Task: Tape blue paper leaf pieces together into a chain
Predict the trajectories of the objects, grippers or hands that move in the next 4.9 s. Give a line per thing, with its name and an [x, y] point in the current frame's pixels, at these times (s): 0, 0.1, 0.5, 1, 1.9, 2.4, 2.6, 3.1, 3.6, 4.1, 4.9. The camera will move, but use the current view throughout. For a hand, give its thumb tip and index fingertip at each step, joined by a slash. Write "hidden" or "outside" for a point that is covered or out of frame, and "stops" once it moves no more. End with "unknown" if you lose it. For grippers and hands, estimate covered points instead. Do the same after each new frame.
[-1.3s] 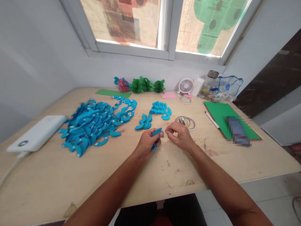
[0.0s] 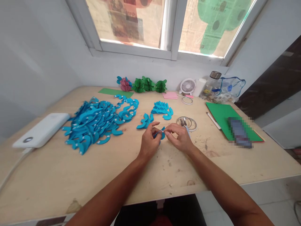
curved blue paper leaf pieces: [161, 135] [162, 136] [162, 134] [161, 136] [162, 138] [163, 140] [163, 140] [163, 140] [163, 140] [162, 139] [167, 145]
left hand: [162, 132]/[160, 124] [163, 132]/[160, 123] [164, 133]/[159, 120] [163, 132]/[157, 120] [164, 133]/[157, 121] [164, 132]/[158, 121] [165, 132]/[158, 121] [165, 133]/[158, 121] [164, 133]/[157, 122] [164, 132]/[156, 122] [171, 137]/[166, 125]
right hand: [166, 133]/[164, 136] [167, 133]/[165, 135] [167, 133]/[168, 137] [168, 132]/[168, 136] [167, 133]/[167, 135] [167, 133]/[167, 135] [167, 133]/[167, 135] [167, 133]/[167, 135] [167, 133]/[167, 135] [169, 131]/[169, 133] [172, 127]/[169, 125]

